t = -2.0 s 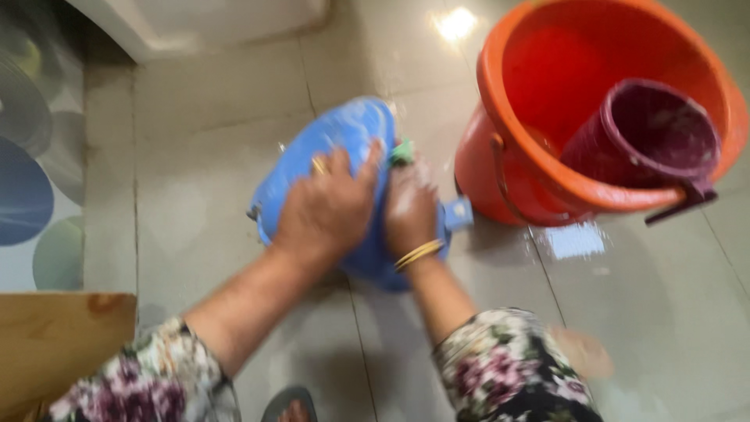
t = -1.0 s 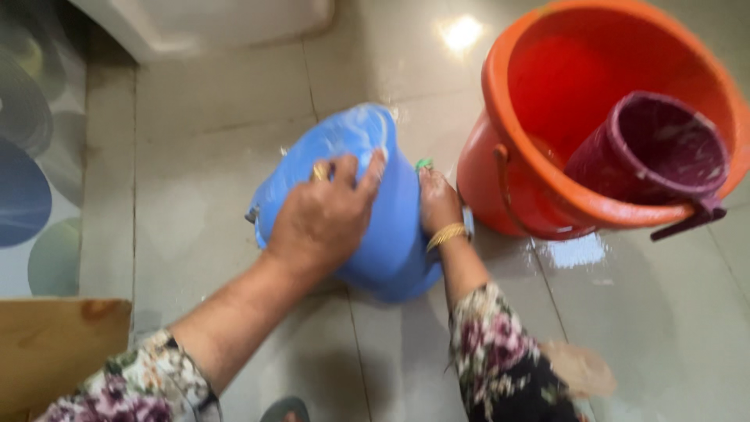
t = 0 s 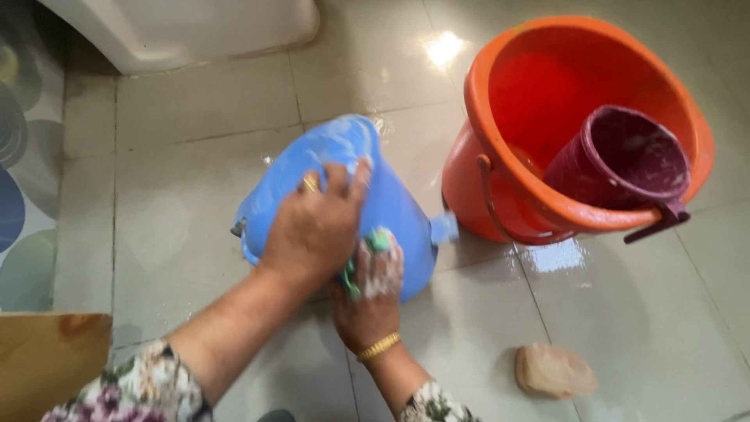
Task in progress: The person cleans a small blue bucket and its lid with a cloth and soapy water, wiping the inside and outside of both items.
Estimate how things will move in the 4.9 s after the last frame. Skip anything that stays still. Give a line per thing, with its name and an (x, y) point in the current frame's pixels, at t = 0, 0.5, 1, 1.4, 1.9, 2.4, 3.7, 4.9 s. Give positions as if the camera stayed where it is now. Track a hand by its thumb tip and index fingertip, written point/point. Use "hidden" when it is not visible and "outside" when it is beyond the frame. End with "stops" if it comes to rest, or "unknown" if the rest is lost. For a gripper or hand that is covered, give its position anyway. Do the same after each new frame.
small blue pedal bucket with lid: (340, 205) (339, 210) (341, 203) (341, 204) (339, 194) (330, 245) (252, 265) (247, 265)
green cloth: (366, 258) (417, 213) (397, 147) (406, 245) (403, 250) hidden (303, 207) (345, 247)
left hand: (345, 205)/(361, 158) (353, 205)/(368, 162) (348, 177)/(357, 138) (327, 158)/(330, 122) (339, 164)/(345, 127) (323, 298)/(349, 269) (260, 238)/(257, 194) (247, 233)/(241, 194)
right hand: (332, 278)/(362, 239) (401, 234)/(414, 210) (387, 170)/(389, 163) (382, 262)/(409, 226) (377, 265)/(407, 225) (399, 192)/(392, 192) (295, 249)/(305, 218) (355, 269)/(352, 238)

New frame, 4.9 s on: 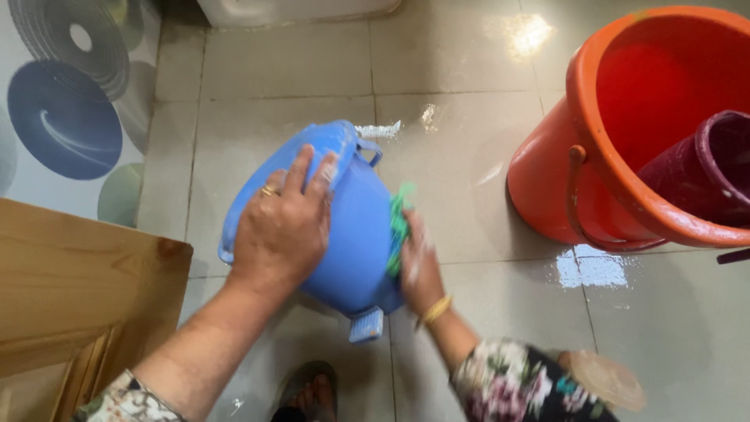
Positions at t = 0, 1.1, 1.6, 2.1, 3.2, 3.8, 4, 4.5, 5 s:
small blue pedal bucket with lid: (322, 223) (336, 223) (341, 225) (379, 247) (463, 279) (451, 275) (414, 265) (380, 277) (381, 276)
green cloth: (398, 225) (413, 209) (392, 171) (577, 331) (599, 354) (540, 287) (453, 288) (429, 203) (425, 196)
translucent peach soap box: (602, 380) (602, 380) (602, 380) (602, 380) (605, 362) (610, 385) stops
left hand: (326, 192)/(327, 152) (324, 191)/(330, 155) (332, 208)/(341, 172) (397, 221)/(424, 188) (395, 228)/(411, 201) (436, 232)/(412, 179) (460, 210)/(421, 173) (373, 203)/(369, 187) (352, 207)/(347, 194)
right hand: (405, 249)/(407, 218) (416, 214)/(413, 200) (396, 210)/(400, 186) (605, 334)/(586, 358) (583, 345)/(607, 347) (539, 301)/(549, 284) (431, 312)/(458, 270) (431, 204)/(433, 194) (413, 181)/(422, 182)

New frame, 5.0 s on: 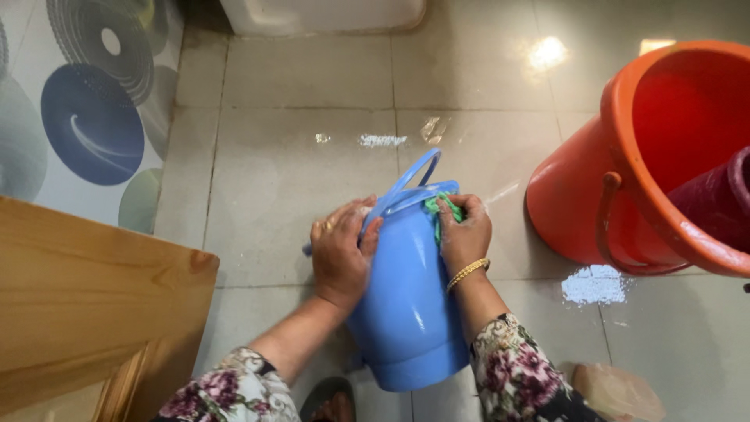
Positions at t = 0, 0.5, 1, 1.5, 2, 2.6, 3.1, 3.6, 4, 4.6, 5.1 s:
small blue pedal bucket with lid: (404, 287) (406, 274) (407, 268) (404, 270) (400, 264) (403, 264) (399, 259) (400, 263) (409, 263) (422, 254) (416, 264)
green cloth: (443, 211) (443, 193) (432, 251) (425, 327) (455, 303) (458, 309) (448, 280) (408, 230) (397, 265) (393, 271) (395, 307)
left hand: (378, 220)/(371, 207) (387, 215)/(377, 201) (385, 213)/(387, 204) (388, 213)/(382, 205) (385, 207)/(372, 201) (387, 206)/(377, 197) (385, 202)/(374, 194) (384, 201)/(374, 191) (396, 199)/(388, 191) (396, 199)/(388, 193) (384, 210)/(377, 202)
right hand: (432, 196)/(440, 197) (434, 185)/(442, 183) (442, 270)/(450, 244) (407, 342)/(432, 290) (424, 311)/(470, 260) (422, 322)/(473, 264) (419, 297)/(460, 246) (384, 247)/(425, 204) (379, 286)/(417, 221) (381, 304)/(396, 248) (366, 328)/(360, 295)

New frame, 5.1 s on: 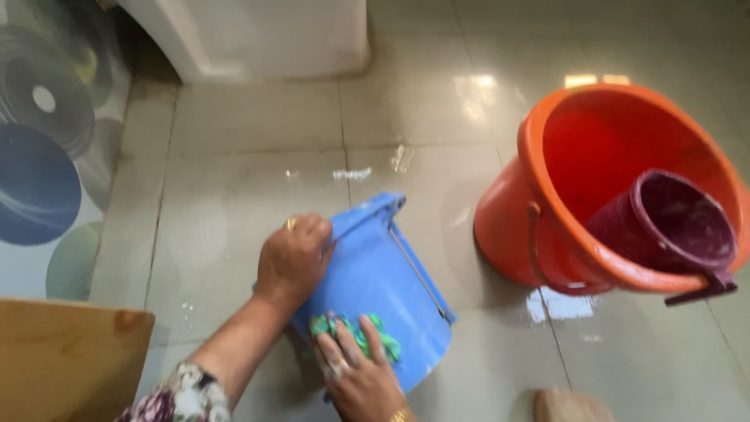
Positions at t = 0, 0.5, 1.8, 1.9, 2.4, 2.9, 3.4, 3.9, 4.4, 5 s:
small blue pedal bucket with lid: (369, 291) (361, 293) (367, 308) (365, 312) (380, 297) (398, 292) (395, 319) (379, 314) (408, 303) (408, 303)
green cloth: (354, 334) (387, 274) (401, 237) (416, 261) (431, 297) (339, 365) (390, 246) (388, 231) (392, 236) (385, 224)
left hand: (335, 238)/(327, 231) (343, 232)/(333, 225) (330, 247)/(318, 246) (329, 248)/(312, 248) (335, 251)/(314, 231) (329, 262)/(314, 230) (342, 287)/(304, 275) (347, 273)/(325, 244) (370, 243)/(353, 225) (375, 236)/(365, 215)
right hand: (327, 358)/(317, 326) (372, 307)/(394, 262) (403, 243)/(412, 230) (415, 269)/(429, 254) (437, 309)/(450, 300) (355, 369)/(349, 321) (400, 246)/(404, 223) (383, 230)/(377, 213) (386, 220)/(388, 208) (395, 212)/(397, 204)

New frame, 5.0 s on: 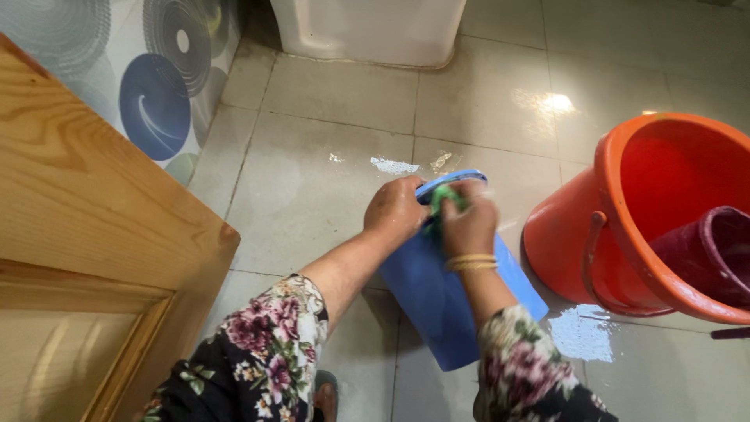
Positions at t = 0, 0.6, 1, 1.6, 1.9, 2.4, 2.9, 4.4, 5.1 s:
small blue pedal bucket with lid: (451, 275) (446, 276) (448, 273) (458, 273) (457, 270) (454, 276) (454, 275) (416, 282) (399, 292)
green cloth: (443, 204) (460, 206) (452, 204) (468, 205) (464, 201) (467, 205) (455, 209) (436, 257) (391, 254)
left hand: (434, 211)/(427, 192) (438, 210)/(430, 192) (443, 207)/(438, 190) (445, 211)/(434, 193) (445, 210)/(435, 194) (446, 212)/(434, 193) (443, 211)/(437, 195) (407, 224)/(399, 196) (379, 230)/(370, 199)
right hand: (455, 195)/(458, 189) (456, 191)/(459, 188) (464, 189)/(468, 183) (461, 186)/(467, 181) (463, 189)/(466, 183) (463, 190)/(466, 183) (459, 197)/(462, 192) (444, 261)/(443, 222) (408, 258)/(404, 231)

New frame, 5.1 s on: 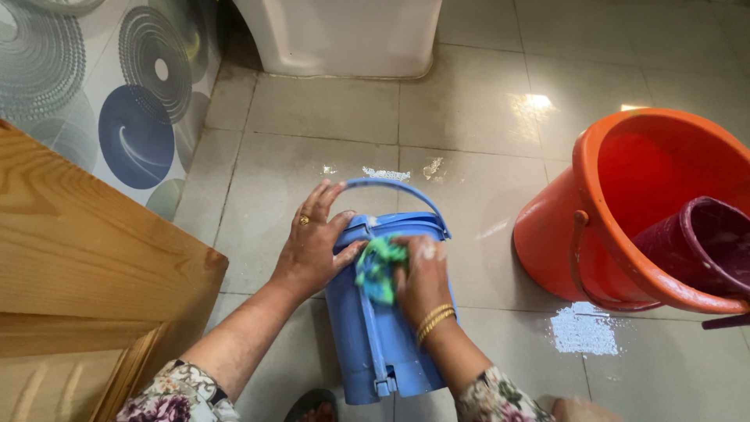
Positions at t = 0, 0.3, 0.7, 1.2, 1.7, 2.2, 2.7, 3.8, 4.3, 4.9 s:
small blue pedal bucket with lid: (387, 305) (384, 307) (387, 313) (407, 310) (415, 306) (488, 276) (493, 274) (410, 324) (415, 318) (412, 317)
green cloth: (379, 267) (359, 251) (427, 239) (424, 244) (414, 251) (429, 309) (499, 297) (453, 263) (399, 258) (444, 231)
left hand: (364, 244)/(352, 214) (351, 246)/(357, 214) (363, 259)/(352, 222) (362, 276)/(358, 238) (371, 272)/(373, 232) (398, 290)/(396, 256) (418, 248)/(434, 219) (339, 283)/(352, 262) (349, 281)/(366, 244) (346, 280)/(366, 241)
right hand: (395, 270)/(389, 243) (368, 273)/(372, 237) (431, 245)/(437, 232) (423, 244)/(430, 213) (414, 264)/(423, 232) (441, 343)/(428, 323) (518, 307)/(510, 289) (460, 261)/(454, 246) (405, 273)/(405, 258) (433, 239)/(443, 234)

